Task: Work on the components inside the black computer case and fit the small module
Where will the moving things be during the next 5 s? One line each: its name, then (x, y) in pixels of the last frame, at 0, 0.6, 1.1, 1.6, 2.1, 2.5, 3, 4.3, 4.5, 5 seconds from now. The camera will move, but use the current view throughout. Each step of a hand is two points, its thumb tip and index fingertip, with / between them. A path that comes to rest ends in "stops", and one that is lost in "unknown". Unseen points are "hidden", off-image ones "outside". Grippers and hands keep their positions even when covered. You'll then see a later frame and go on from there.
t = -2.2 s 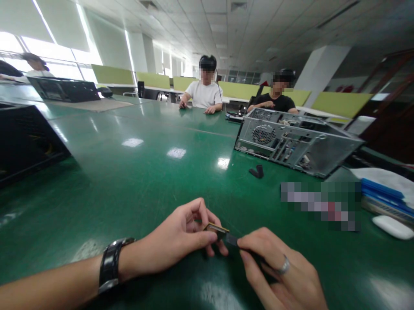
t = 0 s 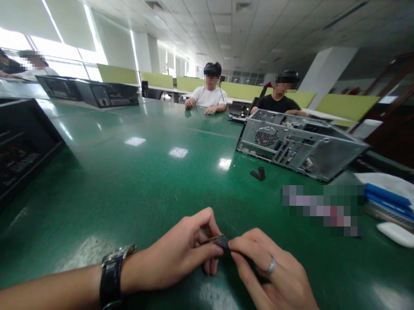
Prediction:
small square CPU module: (214, 240) (215, 231) (214, 234) (214, 238) (214, 237) (214, 237) (215, 232) (216, 235) (216, 231) (204, 214)
flat black scraper: (224, 244) (228, 241) (229, 242) (229, 243) (231, 244) (233, 244) (233, 244) (231, 243) (242, 231) (244, 223)
left hand: (228, 245)/(218, 243) (225, 234)/(213, 231) (226, 237)/(217, 235) (223, 244)/(217, 242) (219, 243)/(215, 242) (219, 242)/(216, 240) (225, 239)/(219, 233) (224, 245)/(223, 237) (218, 238)/(225, 227) (207, 212)/(212, 214)
right hand: (238, 253)/(224, 246) (241, 253)/(229, 246) (243, 253)/(231, 247) (243, 257)/(233, 252) (245, 255)/(235, 251) (246, 255)/(238, 251) (247, 256)/(236, 252) (244, 253)/(232, 247) (248, 241)/(243, 236) (250, 231)/(247, 228)

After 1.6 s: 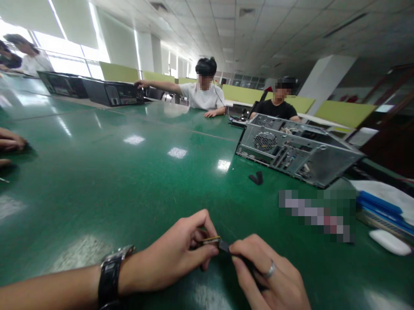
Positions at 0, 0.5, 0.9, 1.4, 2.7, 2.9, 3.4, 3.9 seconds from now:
small square CPU module: (211, 242) (211, 241) (211, 241) (212, 236) (213, 239) (213, 235) (202, 218) (193, 204)
flat black scraper: (226, 247) (228, 248) (230, 248) (230, 248) (228, 248) (238, 235) (241, 228) hidden
left hand: (220, 249)/(214, 246) (216, 247)/(213, 246) (216, 246)/(213, 244) (222, 243)/(216, 237) (221, 249)/(220, 242) (216, 242)/(223, 231) (205, 216)/(210, 218) (191, 200)/(194, 203)
right hand: (239, 262)/(229, 257) (241, 260)/(232, 255) (242, 259)/(234, 256) (243, 261)/(232, 256) (240, 258)/(229, 251) (244, 245)/(239, 241) (247, 235)/(244, 232) (245, 235)/(242, 230)

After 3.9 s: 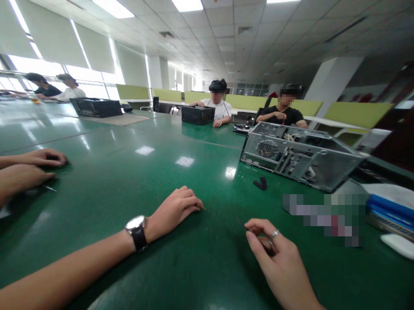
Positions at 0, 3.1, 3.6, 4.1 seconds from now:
black computer case with red board: (198, 115) (198, 115) (198, 115) (112, 182)

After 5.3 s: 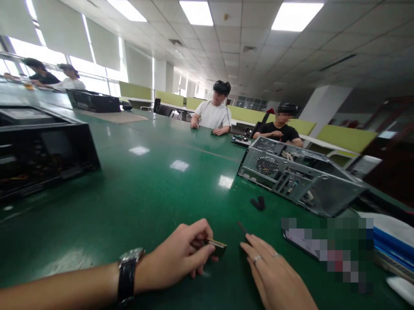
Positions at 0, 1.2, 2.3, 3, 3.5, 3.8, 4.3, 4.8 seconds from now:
small square CPU module: (217, 248) (219, 259) (223, 270) (223, 272) (222, 277) (223, 273) (218, 271) (222, 273)
left hand: (216, 246)/(210, 249) (217, 256)/(214, 259) (218, 271)/(214, 277) (215, 274)/(216, 278) (218, 279)/(218, 279) (216, 279)/(217, 276) (220, 274)/(217, 273) (219, 278)/(216, 275)
right hand: (254, 257)/(242, 243) (250, 271)/(242, 268) (249, 291)/(236, 275) (246, 289)/(232, 275) (241, 296)/(226, 275) (241, 288)/(226, 271) (238, 288)/(224, 271) (241, 293)/(226, 274)

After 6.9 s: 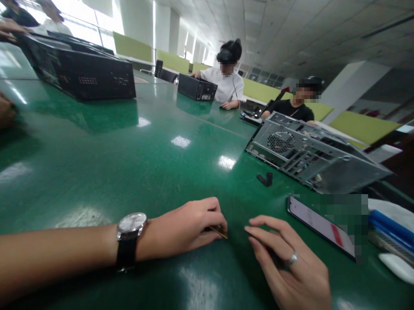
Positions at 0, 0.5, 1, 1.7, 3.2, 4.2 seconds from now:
flat black scraper: hidden (235, 234) (232, 236) (230, 236) (228, 234) (223, 232)
left hand: (222, 234)/(227, 236) (224, 237)/(224, 236) (224, 240)/(222, 240) (228, 244)/(222, 244) (229, 242)/(220, 243) (226, 239)/(218, 240)
right hand: (258, 238)/(248, 233) (246, 242)/(238, 235) (245, 245)/(234, 237) (242, 242)/(230, 237) (241, 241)/(230, 236) (237, 242)/(225, 235)

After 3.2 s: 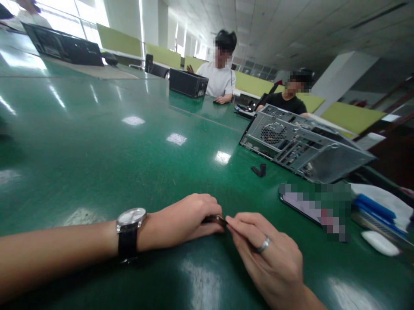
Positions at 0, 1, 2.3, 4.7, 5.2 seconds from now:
small square CPU module: (215, 219) (211, 220) (262, 204) hidden hidden
flat black scraper: (224, 222) (219, 221) (261, 195) stops
black computer case with silver drive: (188, 84) (188, 84) (180, 111) hidden hidden
left hand: (225, 230)/(217, 231) (222, 228)/(215, 229) (186, 90)/(177, 93) unknown
right hand: (236, 227)/(226, 223) (233, 229)/(221, 223) (272, 207)/(261, 204) unknown

